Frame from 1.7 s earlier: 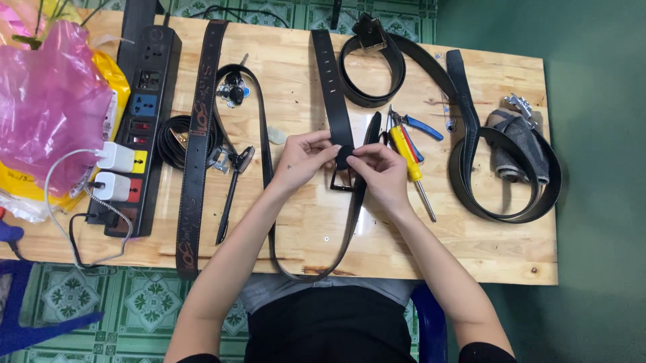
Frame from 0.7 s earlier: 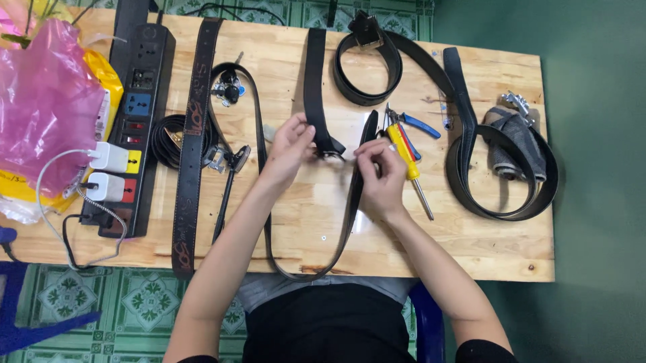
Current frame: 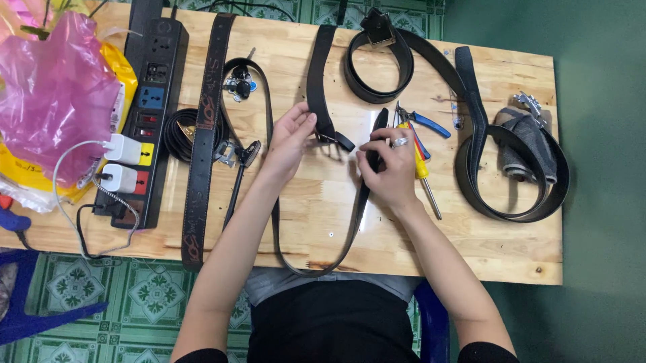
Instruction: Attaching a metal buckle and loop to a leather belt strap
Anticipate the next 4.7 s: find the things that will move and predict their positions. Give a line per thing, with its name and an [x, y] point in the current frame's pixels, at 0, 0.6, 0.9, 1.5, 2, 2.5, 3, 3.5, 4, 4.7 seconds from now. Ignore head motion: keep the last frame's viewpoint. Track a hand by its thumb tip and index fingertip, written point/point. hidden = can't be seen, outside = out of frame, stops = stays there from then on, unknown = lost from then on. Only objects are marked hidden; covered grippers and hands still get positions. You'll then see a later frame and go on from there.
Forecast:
black leather belt strap with punched holes: [316, 86] [297, 80] [298, 80] [304, 84] [313, 82] [350, 100] [348, 97] [342, 100] [339, 99] [335, 105]
silver metal buckle: [329, 146] [318, 139] [320, 140] [322, 143] [326, 149] [349, 171] [350, 170] [346, 171] [345, 170] [347, 176]
small black leather keeper loop: [344, 142] [357, 125] [369, 118] [369, 120] [369, 134] [365, 135] [361, 135] stops
left hand: [314, 115]/[317, 105] [296, 104]/[301, 94] [298, 107]/[302, 95] [303, 108]/[306, 98] [313, 111]/[316, 100] [346, 142]/[352, 130] [349, 153]/[352, 132] [339, 152]/[342, 136] [339, 153]/[341, 137] [339, 159]/[333, 139]
right hand: [356, 149]/[363, 149] [362, 148]/[360, 136] [371, 144]/[371, 128] [368, 145]/[368, 130] [364, 149]/[361, 142] [360, 155]/[368, 137] [358, 155]/[361, 140] [418, 113]/[416, 106] [409, 118]/[411, 115] [379, 144]/[383, 137]

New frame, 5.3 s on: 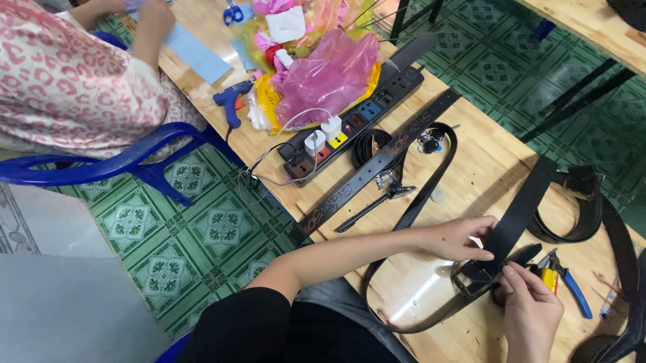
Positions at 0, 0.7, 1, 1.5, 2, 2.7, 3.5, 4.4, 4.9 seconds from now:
black leather belt strap with punched holes: [521, 214] [517, 215] [525, 214] [533, 215] [529, 213] [530, 211] [523, 196] [520, 247] [496, 264]
silver metal buckle: [472, 281] [485, 276] [493, 279] [507, 281] [497, 276] [495, 275] [478, 255] [466, 334] outside
left hand: [491, 258]/[502, 244] [491, 258]/[503, 231] [500, 258]/[515, 233] [509, 260]/[523, 238] [503, 256]/[515, 238] [505, 255]/[517, 237] [501, 231]/[511, 213] [472, 308]/[501, 293] [433, 362]/[447, 348]
right hand: [507, 267]/[510, 264] [512, 264]/[515, 262] [520, 270]/[519, 264] [523, 271]/[532, 270] [605, 293]/[606, 287] [583, 279]/[589, 275] [593, 288]/[599, 282] [591, 285]/[590, 281] [600, 288]/[593, 283]

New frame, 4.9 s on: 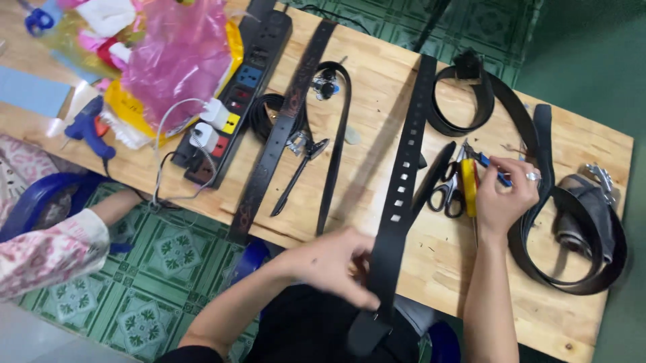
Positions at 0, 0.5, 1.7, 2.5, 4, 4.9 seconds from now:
black leather belt strap with punched holes: [402, 192] [361, 212] [383, 159] [363, 161] [344, 154] [339, 144]
silver metal buckle: [382, 328] hidden [371, 291] [319, 303] [151, 244] [151, 244]
left hand: [377, 307]/[387, 287] [309, 361]/[316, 351] [334, 269]/[346, 227] [323, 273]/[331, 251] [208, 295]/[209, 295] [223, 278]/[205, 269]
right hand: [499, 163]/[492, 162] [354, 242]/[355, 239] [538, 279]/[535, 276] [539, 279]/[537, 280] [340, 210]/[347, 210] [335, 203]/[338, 205]

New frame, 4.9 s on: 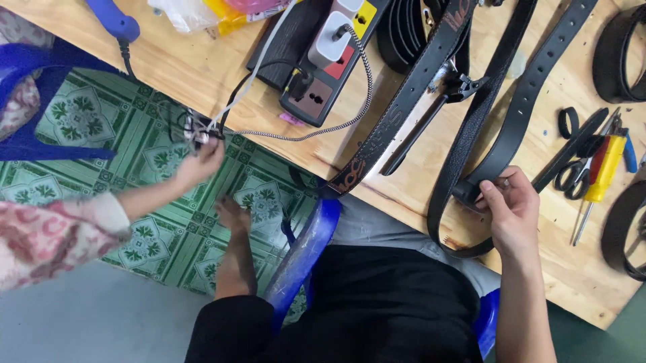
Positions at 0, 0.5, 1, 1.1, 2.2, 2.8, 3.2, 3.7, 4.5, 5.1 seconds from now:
black leather belt strap with punched holes: [523, 101] [527, 111] [521, 133] [521, 135] outside outside outside outside outside outside
silver metal buckle: [260, 218] [260, 218] [260, 221] [256, 221] [574, 243] [602, 176] [602, 196] [605, 199] [573, 163] [572, 161]
left hand: [249, 208]/[227, 197] [182, 252]/[184, 240] [261, 211]/[259, 223] [255, 204]/[252, 216] [539, 242]/[564, 213] [632, 173]/outside [642, 204]/outside [645, 199]/outside [620, 129]/[630, 97] [617, 127]/[630, 95]
right hand: [485, 180]/[492, 184] [491, 181]/[496, 183] [494, 186]/[499, 190] [495, 186]/[502, 190] [645, 220]/outside outside [642, 208]/outside outside [635, 217]/[632, 222] outside

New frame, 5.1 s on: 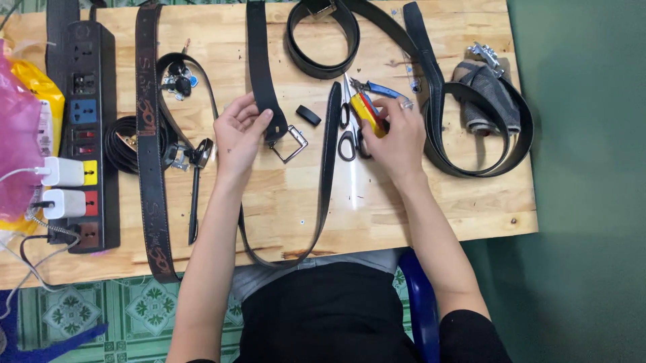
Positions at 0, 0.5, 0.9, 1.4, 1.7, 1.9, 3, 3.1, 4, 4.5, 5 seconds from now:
black leather belt strap with punched holes: [259, 71] [261, 73] [258, 72] [254, 75] [252, 76] [253, 74] [282, 85] [280, 86] [286, 90] stops
silver metal buckle: [289, 144] [287, 145] [286, 145] [282, 148] [280, 149] [281, 147] [296, 161] [295, 161] hidden hidden hidden
left hand: [271, 113]/[257, 91] [273, 113]/[258, 92] [272, 113]/[257, 93] [269, 117]/[259, 97] [267, 117]/[258, 97] [267, 116]/[258, 97] [309, 146]/[298, 121] [310, 146]/[298, 122] [309, 153]/[300, 128] stops
right hand: [365, 124]/[375, 105] [346, 120]/[347, 120] [348, 125]/[347, 124] [340, 125]/[342, 124] [340, 121]/[340, 121] [345, 118]/[345, 114] [313, 141]/[314, 130] [312, 141]/[314, 129] [315, 145]/[316, 128] [314, 145]/[320, 132] [316, 148]/[319, 135]

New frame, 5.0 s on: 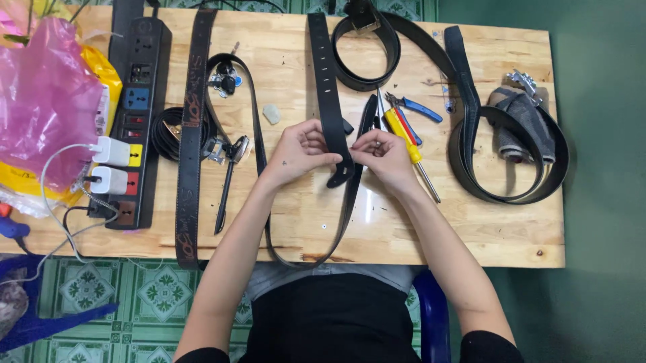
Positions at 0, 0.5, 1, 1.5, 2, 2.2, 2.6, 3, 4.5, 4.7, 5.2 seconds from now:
left hand: [343, 161]/[336, 138] [345, 162]/[337, 138] [345, 158]/[335, 135] [344, 156]/[337, 132] [339, 151]/[336, 126] [340, 153]/[336, 127] [342, 157]/[339, 124] [341, 159]/[339, 126] [340, 155]/[335, 118] stops

